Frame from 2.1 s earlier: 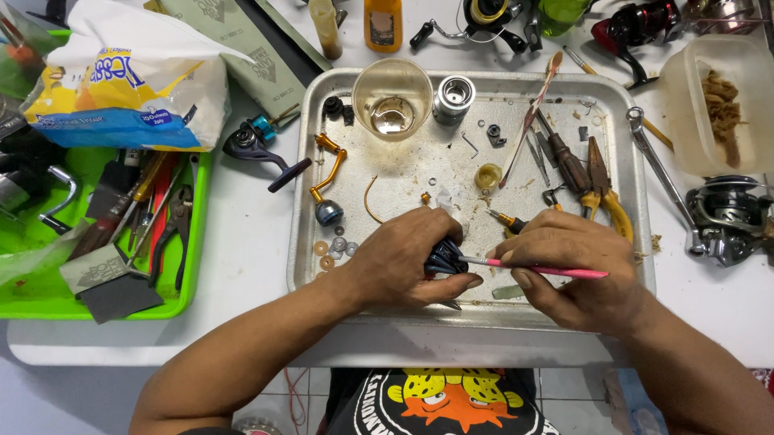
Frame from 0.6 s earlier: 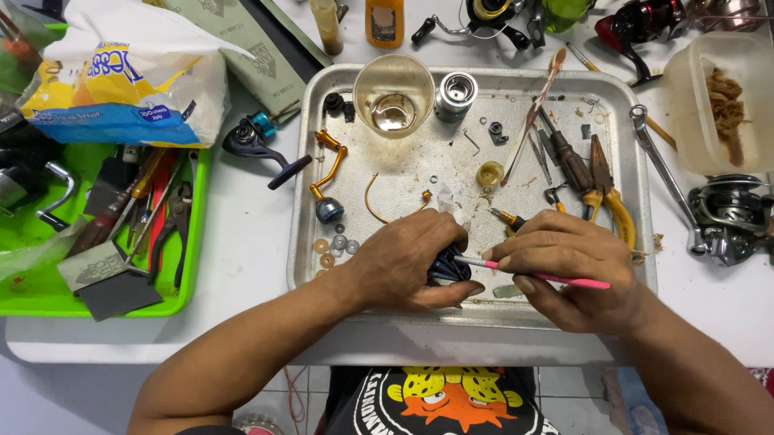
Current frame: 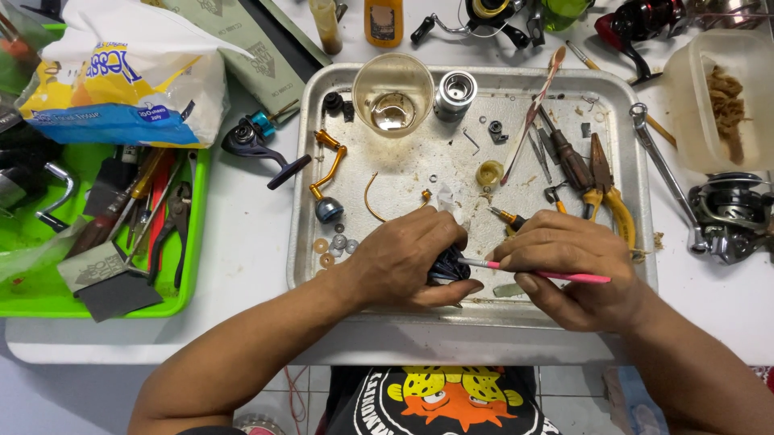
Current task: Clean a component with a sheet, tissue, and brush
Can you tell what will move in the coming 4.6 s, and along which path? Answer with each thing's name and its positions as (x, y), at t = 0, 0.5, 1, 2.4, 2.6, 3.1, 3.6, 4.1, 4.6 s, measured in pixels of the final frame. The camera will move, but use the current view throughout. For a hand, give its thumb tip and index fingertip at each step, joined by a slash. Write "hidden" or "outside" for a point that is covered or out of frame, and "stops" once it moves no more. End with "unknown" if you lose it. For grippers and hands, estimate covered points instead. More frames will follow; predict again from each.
pink-handled paintbrush: (530, 271) (528, 269) (528, 270) (526, 273) (524, 275) (535, 267) (527, 241) (525, 244) (592, 221)
dark blue reel rotor: (446, 265) (448, 265) (446, 256) (447, 258) (446, 255) (445, 250) (440, 235) (439, 233) (451, 217)
left hand: (479, 286)/(460, 246) (481, 282)/(460, 244) (479, 277)/(458, 239) (485, 273)/(461, 238) (485, 270)/(457, 236) (483, 266)/(455, 228) (473, 251)/(452, 212) (471, 245)/(452, 213) (487, 234)/(466, 195)
right hand: (518, 274)/(505, 263) (514, 274)/(502, 260) (524, 273)/(510, 268) (511, 284)/(501, 260) (512, 283)/(502, 262) (519, 272)/(510, 258) (516, 244)/(508, 231) (512, 245)/(500, 236) (565, 221)/(555, 205)

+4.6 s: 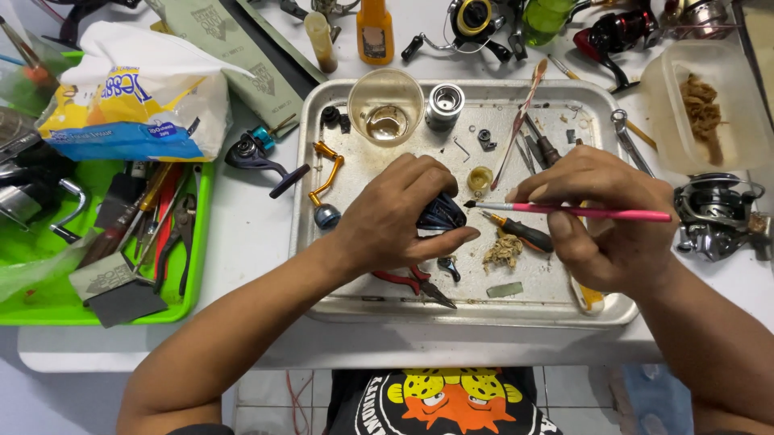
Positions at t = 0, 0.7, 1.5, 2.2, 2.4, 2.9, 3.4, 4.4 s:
pink-handled paintbrush: (566, 210) (536, 199) (513, 213) (511, 218) stops
dark blue reel rotor: (440, 215) (433, 189) (435, 198) stops
left hand: (475, 229)/(454, 193) (465, 202)/(446, 171) (467, 209)/(451, 178) (466, 205)/(447, 174) (471, 209)/(451, 179) (470, 214)/(455, 172) (463, 212)/(456, 163) (465, 214)/(460, 161)
right hand: (541, 212)/(533, 198) (539, 195)/(529, 193) (505, 212)/(495, 209) (501, 217)/(492, 213) (500, 217)/(491, 213) (501, 221)/(491, 214) (501, 219)/(486, 209) (492, 221)/(490, 211)

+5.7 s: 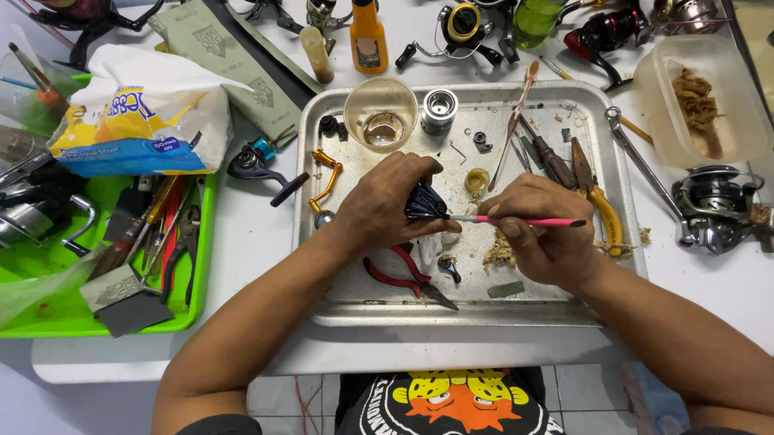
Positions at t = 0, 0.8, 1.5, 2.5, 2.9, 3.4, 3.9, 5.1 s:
pink-handled paintbrush: (513, 221) (502, 173) (500, 184) (551, 110) (479, 121) (492, 114) (506, 142) (510, 148)
dark blue reel rotor: (424, 203) (439, 197) (440, 207) (379, 142) (387, 169) (402, 189) (410, 204) (421, 203)
thin bent metal pin: (458, 152) (458, 152) (458, 152) (458, 152) (455, 151) (450, 149) (457, 187) (461, 185)
left hand: (456, 223)/(441, 169) (454, 216)/(443, 174) (468, 242)/(445, 186) (396, 153)/(382, 125) (369, 161)/(399, 152) (385, 158)/(417, 171) (446, 199)/(439, 197) (453, 200)/(449, 196)
right hand: (504, 219)/(488, 214) (468, 207)/(468, 185) (472, 202)/(464, 193) (503, 147)/(507, 131) (468, 166)/(470, 155) (461, 160)/(469, 152) (458, 194)/(464, 184) (462, 186)/(470, 184)

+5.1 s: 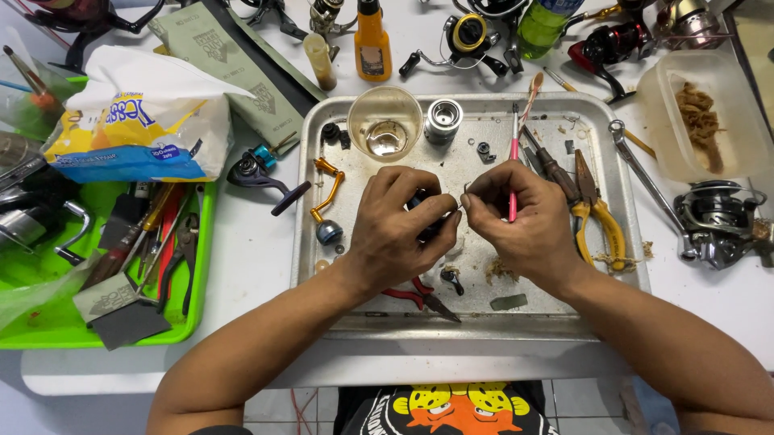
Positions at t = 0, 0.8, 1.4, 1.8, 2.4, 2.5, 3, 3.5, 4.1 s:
pink-handled paintbrush: (513, 160) (519, 168) (507, 177) (503, 174) (545, 167) (543, 171) (521, 175) (527, 181) (496, 207)
dark blue reel rotor: (423, 213) (399, 195) (399, 196) (397, 197) (401, 200) (402, 200) stops
thin bent metal pin: (464, 196) (426, 174) (430, 181) (431, 183) (434, 184) (438, 184) stops
left hand: (456, 210)/(452, 206) (412, 181)/(416, 185) (416, 185)/(422, 189) (415, 185)/(421, 190) (421, 190)/(427, 191) (422, 191)/(428, 192) (424, 195)/(433, 196) (421, 189)/(430, 191) (425, 191)/(432, 189)
right hand: (465, 196)/(473, 194) (516, 158)/(510, 159) (499, 180)/(499, 173) (493, 174)/(501, 171) (554, 151)/(554, 160) (554, 157)/(548, 169) (532, 165)/(526, 170) (544, 177)/(533, 173) (489, 218)/(496, 211)

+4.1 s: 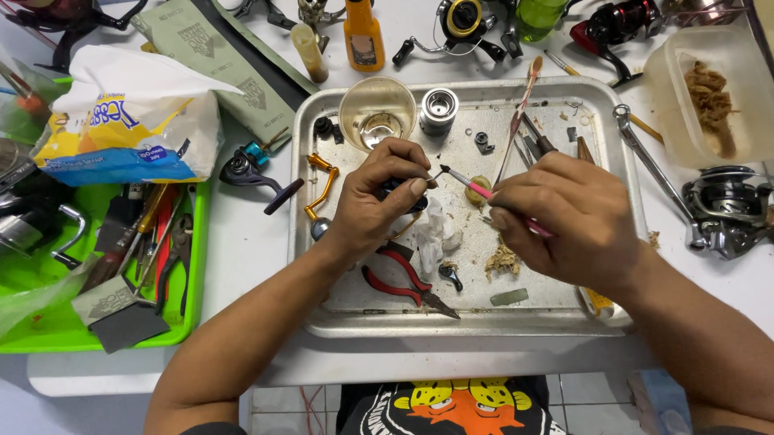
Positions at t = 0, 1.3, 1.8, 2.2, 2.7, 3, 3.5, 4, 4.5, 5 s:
pink-handled paintbrush: (496, 201) (526, 185) (529, 169) (531, 187) (524, 201) (503, 221) (502, 216) (523, 133) (482, 121) (452, 156)
dark blue reel rotor: (404, 195) (405, 199) (408, 202) (408, 201) (399, 190) (397, 193) (397, 193) (394, 187) (420, 198) (433, 214)
thin bent metal pin: (437, 175) (442, 177) (454, 189) (454, 190) (443, 190) (439, 186) (442, 193) (424, 169) (438, 183) (443, 189)
left hand: (423, 185)/(430, 183) (428, 192)/(435, 189) (444, 209)/(446, 201) (443, 206)/(445, 201) (433, 192)/(433, 190) (427, 188)/(427, 188) (428, 189)/(430, 189) (403, 165)/(414, 167) (408, 177)/(426, 177) (421, 193)/(433, 193)
right hand: (489, 212)/(497, 205) (532, 182)/(522, 183) (532, 164)/(525, 163) (541, 182)/(532, 182) (538, 202)/(527, 201) (507, 227)/(508, 221) (512, 229)/(506, 215) (523, 163)/(502, 154) (458, 206)/(464, 152) (444, 234)/(443, 179)

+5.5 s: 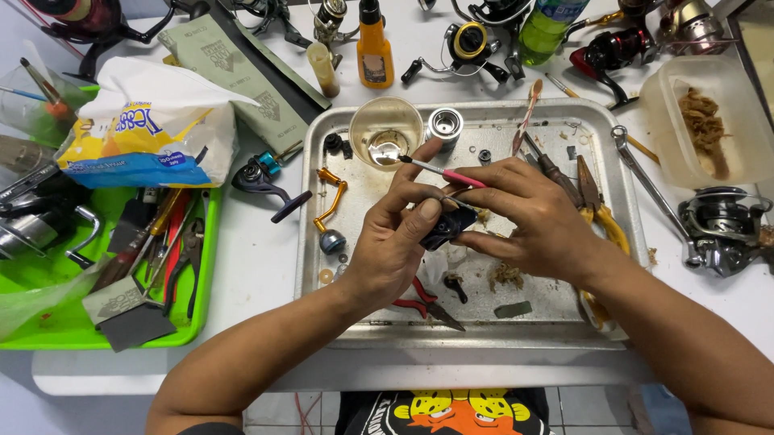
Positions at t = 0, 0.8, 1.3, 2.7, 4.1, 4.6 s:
pink-handled paintbrush: (457, 178) (495, 132) (530, 176) (476, 239) (479, 235) (482, 238)
dark blue reel rotor: (445, 224) (429, 218) (410, 209) stops
thin bent metal pin: (461, 204) (444, 191) (443, 195) (446, 182) (448, 194) (450, 197)
left hand: (434, 205)/(447, 202) (420, 187)/(439, 188) (420, 190)/(432, 190) (430, 197)/(436, 199) (430, 199)/(432, 199) (427, 197)/(428, 202)
right hand: (454, 243)/(454, 195) (475, 219)/(478, 157) (532, 208)/(513, 183) (481, 268)/(470, 243) (482, 254)/(472, 231) (492, 263)/(482, 236)

